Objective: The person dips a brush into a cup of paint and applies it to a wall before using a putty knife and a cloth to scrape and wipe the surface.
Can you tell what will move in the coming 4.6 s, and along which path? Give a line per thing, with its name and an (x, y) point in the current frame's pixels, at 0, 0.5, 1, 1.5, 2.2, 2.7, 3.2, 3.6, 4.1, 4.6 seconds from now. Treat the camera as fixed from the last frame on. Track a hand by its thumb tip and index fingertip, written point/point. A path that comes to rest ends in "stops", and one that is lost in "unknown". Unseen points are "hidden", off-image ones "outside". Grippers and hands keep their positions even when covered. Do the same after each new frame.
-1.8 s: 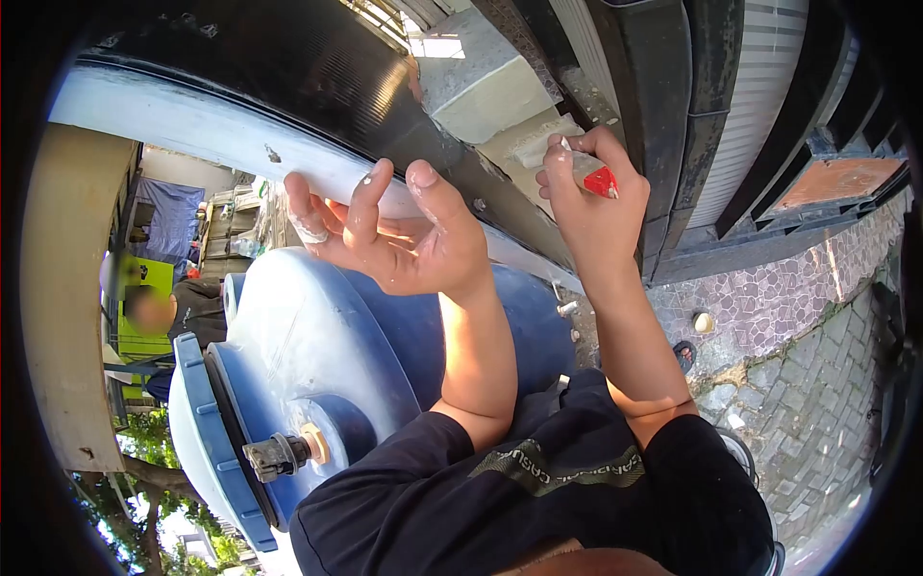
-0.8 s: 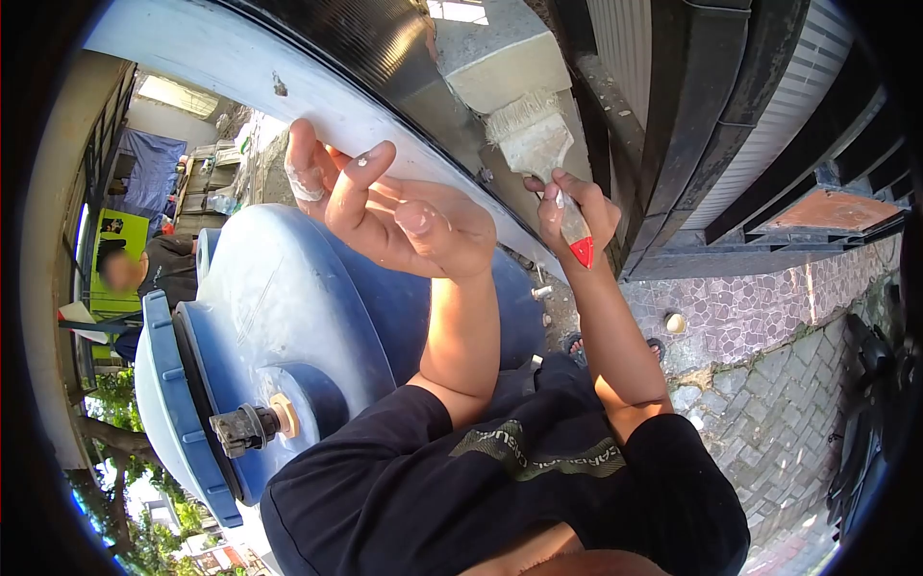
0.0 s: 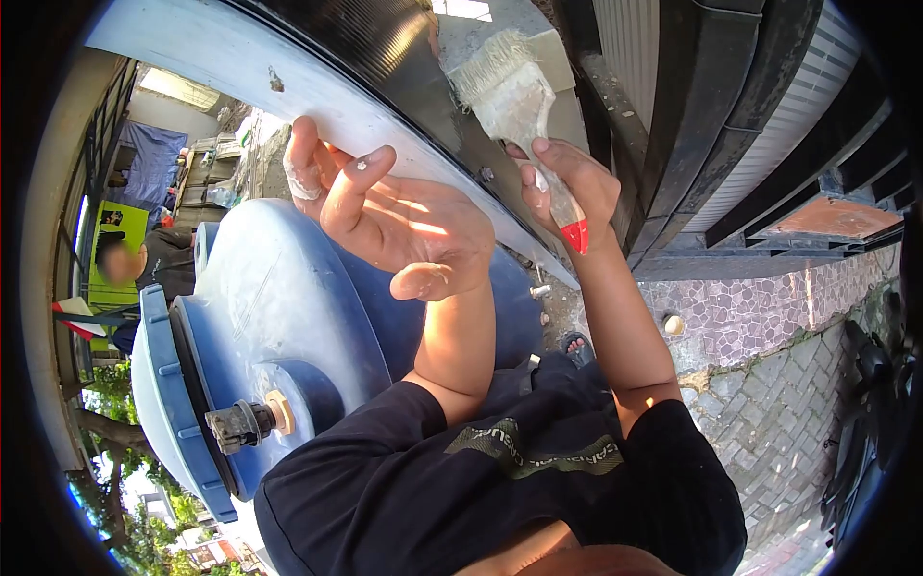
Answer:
paintbrush with red-tipped handle: (525, 127) (538, 132) (554, 170) (563, 134) (538, 141) (540, 143) (520, 117) (537, 151) (543, 149) (571, 123)
left hand: (394, 325)/(383, 157) (394, 327)/(386, 160) (393, 323)/(378, 181) (407, 314)/(382, 174) (415, 314)/(382, 178) (406, 342)/(390, 176) (407, 324)/(385, 177) (410, 319)/(384, 186) (409, 323)/(399, 189) (436, 297)/(400, 168)
right hand: (533, 161)/(548, 149) (542, 166)/(556, 156) (551, 179)/(568, 179) (553, 146)/(577, 139) (544, 173)/(560, 163) (542, 175)/(558, 168) (505, 149)/(541, 137) (533, 179)/(554, 169) (547, 171)/(557, 164) (561, 116)/(570, 119)

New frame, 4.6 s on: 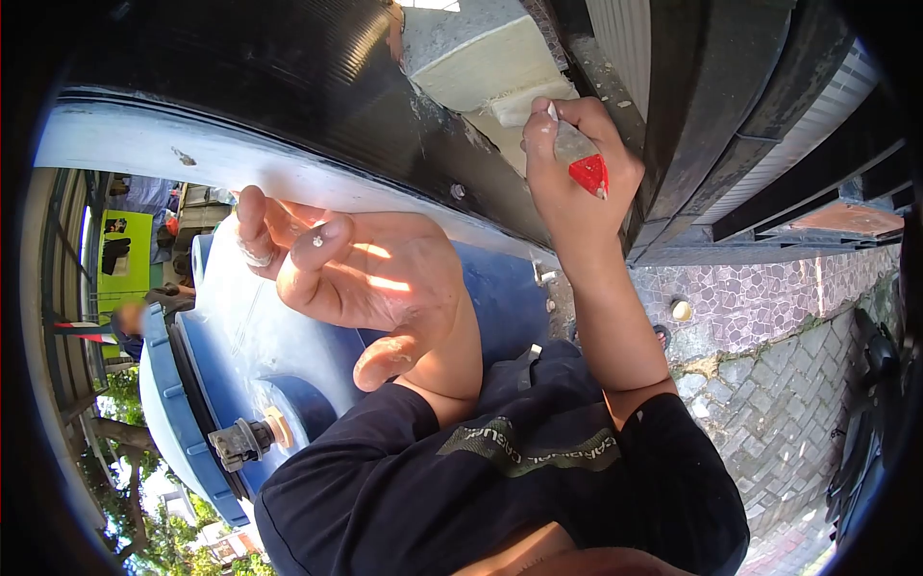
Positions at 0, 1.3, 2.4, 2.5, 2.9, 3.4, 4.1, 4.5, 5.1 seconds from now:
paintbrush with red-tipped handle: (551, 127) (545, 112) (499, 130) (513, 149) (518, 152) (594, 256) (561, 201) (512, 128) (503, 142)
left hand: (370, 380)/(328, 229) (372, 390)/(325, 235) (363, 415)/(352, 258) (370, 412)/(342, 255) (365, 391)/(321, 234) (331, 189)/(259, 231) (341, 106)/(264, 154) (363, 110)/(258, 161) (290, 185)/(228, 186)
right hand: (539, 118)/(550, 122) (549, 138)/(565, 131) (508, 167)/(510, 151) (516, 185)/(518, 170) (524, 181)/(527, 170) (600, 274)/(603, 263) (557, 244)/(573, 210) (504, 163)/(525, 142) (511, 164)/(517, 151)

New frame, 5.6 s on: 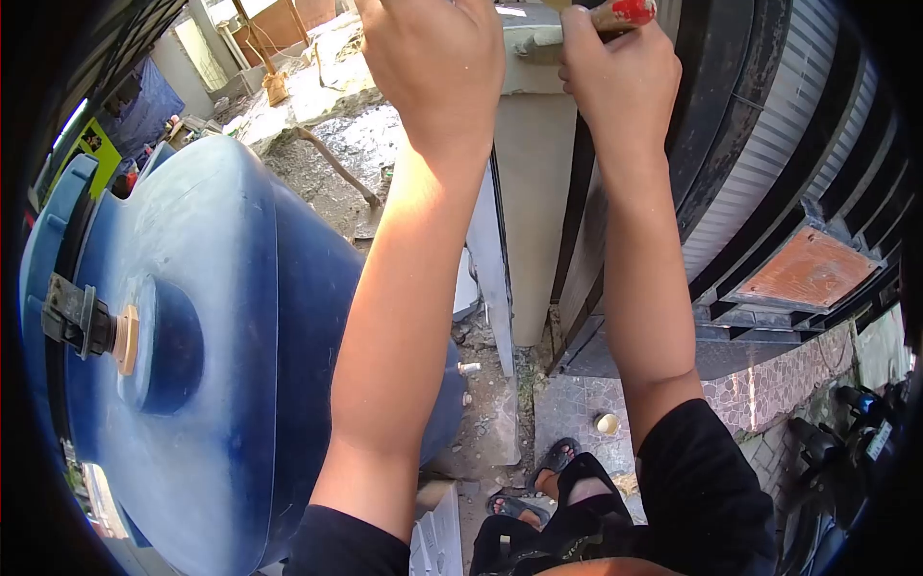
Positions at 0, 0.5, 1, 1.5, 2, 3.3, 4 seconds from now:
paintbrush with red-tipped handle: (580, 29) (590, 25) (573, 78) (569, 135) (575, 328) (579, 338) (676, 441)
right hand: (575, 16)/(591, 30) (577, 16)/(593, 17) (567, 64)/(586, 74) (557, 130)/(571, 121) (573, 333)/(579, 329) (577, 354)/(581, 339) (661, 466)/(672, 446)

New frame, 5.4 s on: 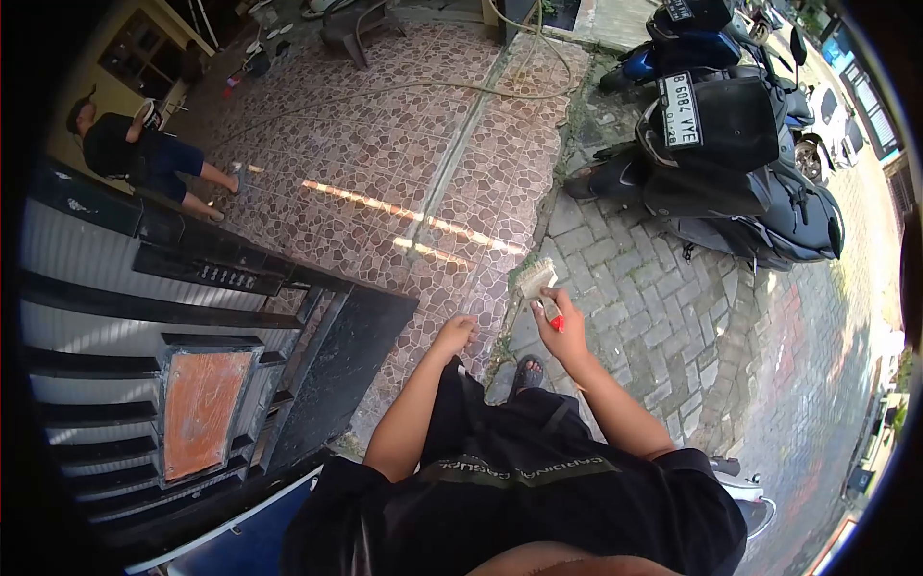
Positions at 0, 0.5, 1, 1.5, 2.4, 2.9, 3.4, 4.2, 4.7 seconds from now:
paintbrush with red-tipped handle: (544, 292) (454, 92) (374, 26) (316, 16) (225, 34) (179, 83) (153, 135) (120, 176) (119, 173)
left hand: (472, 323)/(477, 320) (433, 177)/(431, 182) (371, 40)/(382, 43) (311, 17)/(313, 19) (224, 33)/(227, 34) (181, 79)/(183, 80) (155, 131)/(156, 132) (120, 171)/(123, 174) (117, 168)/(121, 170)
right hand: (534, 308)/(545, 294) (449, 96)/(458, 92) (372, 31)/(377, 27) (313, 23)/(316, 18) (229, 31)/(228, 31) (256, 49)/(261, 47) (175, 89)/(177, 89) (93, 199)/(91, 201) (92, 219)/(92, 221)

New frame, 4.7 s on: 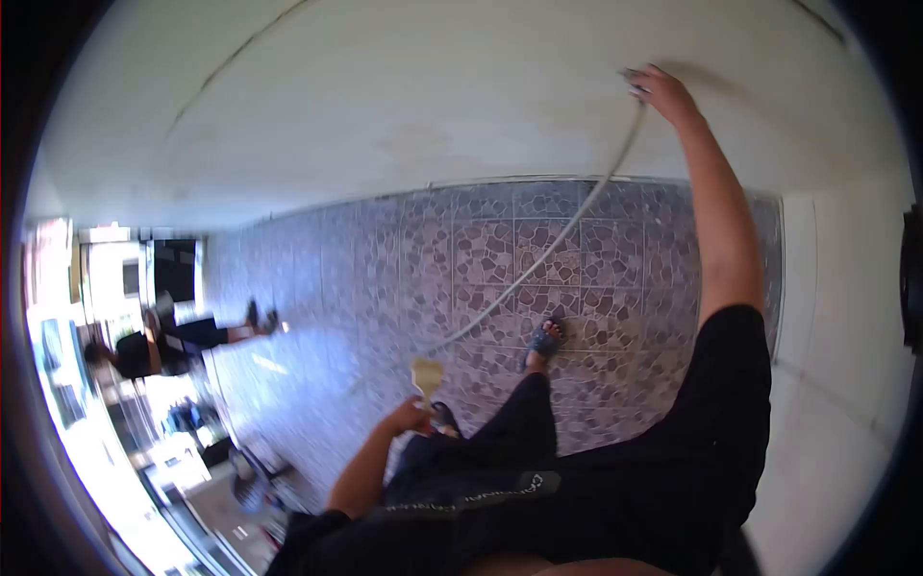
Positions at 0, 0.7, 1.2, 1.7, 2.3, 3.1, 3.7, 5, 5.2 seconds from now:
paintbrush with red-tipped handle: (427, 389) (364, 467) (360, 520) (334, 516) (277, 509) (255, 484) (220, 474) (269, 496) (285, 503)
left hand: (434, 414)/(422, 400) (382, 476)/(377, 471) (365, 518)/(368, 518) (331, 511)/(337, 513) (278, 510)/(281, 511) (251, 479)/(256, 481) (217, 471)/(220, 471) (267, 496)/(268, 494) (283, 502)/(284, 500)
right hand: (639, 93)/(634, 80) (479, 311)/(490, 302) (307, 393)/(312, 387) (259, 453)/(261, 449) (249, 449)/(252, 446) (207, 436)/(209, 434) (200, 439)/(201, 437) (256, 480)/(256, 478) (266, 479)/(266, 476)

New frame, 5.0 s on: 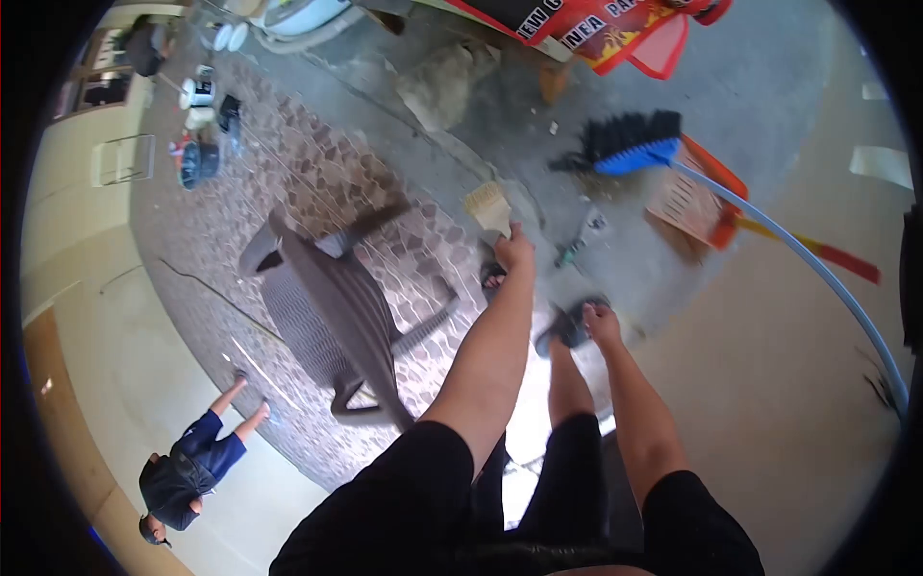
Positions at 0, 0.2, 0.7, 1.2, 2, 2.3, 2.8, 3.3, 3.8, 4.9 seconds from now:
paintbrush with red-tipped handle: (493, 216) (469, 145) (453, 99) (451, 174) outside outside outside outside outside outside
putty knife with green and black handle: (584, 238) (584, 238) (586, 234) (611, 281) (558, 570) outside (409, 564) hidden hidden outside
beige cloth rag: (444, 82) (444, 82) (444, 79) (492, 111) outside outside outside outside outside outside
left hand: (512, 217)/(514, 225) (487, 151)/(487, 156) (459, 111)/(444, 117) (484, 158)/(488, 157) outside outside outside outside outside outside
right hand: (582, 308)/(585, 313) (573, 274)/(579, 279) (553, 254)/(560, 255) (589, 322)/(599, 317) outside/(523, 575) outside/(464, 575) (409, 567)/(404, 564) outside (425, 570)/(425, 569) outside

